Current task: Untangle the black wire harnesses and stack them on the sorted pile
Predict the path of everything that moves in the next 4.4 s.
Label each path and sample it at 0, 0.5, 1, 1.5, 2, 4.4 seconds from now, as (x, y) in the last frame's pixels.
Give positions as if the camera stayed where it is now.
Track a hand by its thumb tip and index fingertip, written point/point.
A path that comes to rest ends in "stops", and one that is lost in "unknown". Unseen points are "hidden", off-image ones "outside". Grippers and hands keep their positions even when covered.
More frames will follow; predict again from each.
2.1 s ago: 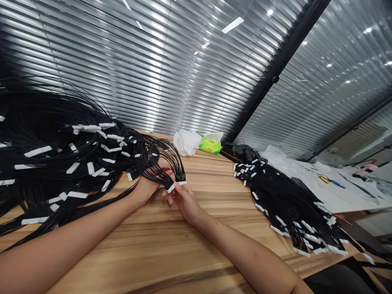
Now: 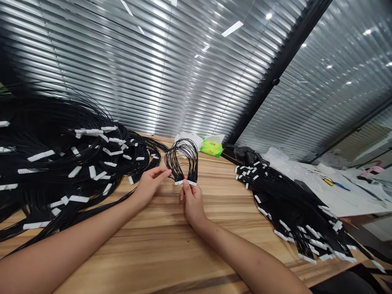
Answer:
black wire harness with white connectors: (183, 161) (186, 160) (178, 162) (169, 167) (165, 176) (175, 164)
left hand: (172, 171)/(172, 174) (157, 162)/(157, 165) (167, 168)/(164, 165) (166, 165)/(165, 160) (168, 171)/(171, 170) (174, 174)/(175, 173)
right hand: (184, 178)/(180, 183) (188, 175)/(183, 183) (181, 183)/(173, 184) (181, 182)/(177, 192) (185, 183)/(185, 195) (182, 178)/(174, 188)

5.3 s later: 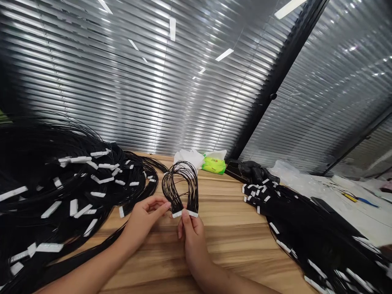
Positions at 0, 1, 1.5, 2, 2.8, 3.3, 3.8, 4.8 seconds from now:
black wire harness with white connectors: (181, 188) (180, 186) (172, 199) (154, 205) (167, 199) stops
left hand: (171, 203)/(169, 205) (171, 203)/(171, 208) (165, 198)/(166, 193) (161, 202)/(164, 186) unknown
right hand: (186, 207)/(178, 214) (186, 206)/(178, 215) (179, 230)/(170, 229) (172, 234)/(166, 250) (179, 222)/(171, 231) (179, 222)/(170, 231) (178, 225)/(168, 229) (179, 220)/(169, 232)

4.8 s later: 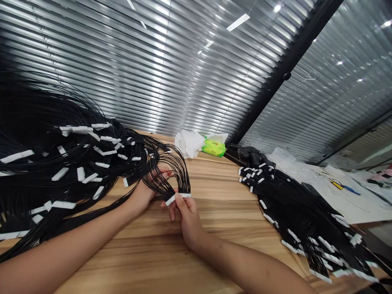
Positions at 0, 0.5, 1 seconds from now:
black wire harness with white connectors: (167, 173) (183, 165) (184, 164)
left hand: (171, 173)/(171, 171) (167, 173)/(168, 182) (172, 178)/(171, 179)
right hand: (178, 190)/(168, 200) (185, 184)/(179, 191) (185, 183)/(180, 193)

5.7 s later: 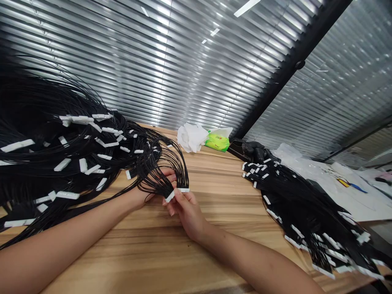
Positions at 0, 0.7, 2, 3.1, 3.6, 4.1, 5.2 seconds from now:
black wire harness with white connectors: (164, 170) (180, 162) (190, 157) (181, 158) (151, 178) (161, 167) (161, 169)
right hand: (177, 187)/(167, 199) (186, 179)/(179, 189) (187, 176)/(183, 177) (184, 180)/(180, 183) (172, 196)/(165, 205) (177, 186)/(170, 186) (172, 187)/(164, 198)

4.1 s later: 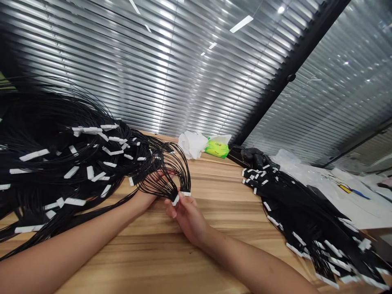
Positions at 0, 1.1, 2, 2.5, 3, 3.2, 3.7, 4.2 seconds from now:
black wire harness with white connectors: (164, 173) (164, 175) (161, 176) (185, 167) stops
right hand: (179, 191)/(173, 192) (174, 193)/(167, 203) (174, 192)/(168, 202) (189, 182)/(186, 189) (189, 183)/(185, 185) stops

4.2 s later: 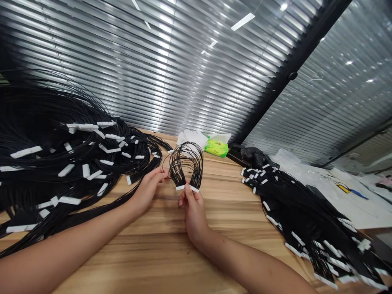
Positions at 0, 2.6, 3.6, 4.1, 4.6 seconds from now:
black wire harness with white connectors: (186, 166) (167, 169) (165, 173) stops
right hand: (187, 183)/(183, 186) (179, 187)/(173, 190) (177, 190)/(170, 199) (177, 189)/(170, 195) (176, 188)/(170, 195)

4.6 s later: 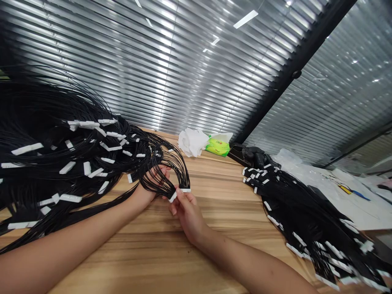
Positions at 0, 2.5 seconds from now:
left hand: (170, 168)/(170, 170) (178, 175)/(177, 174)

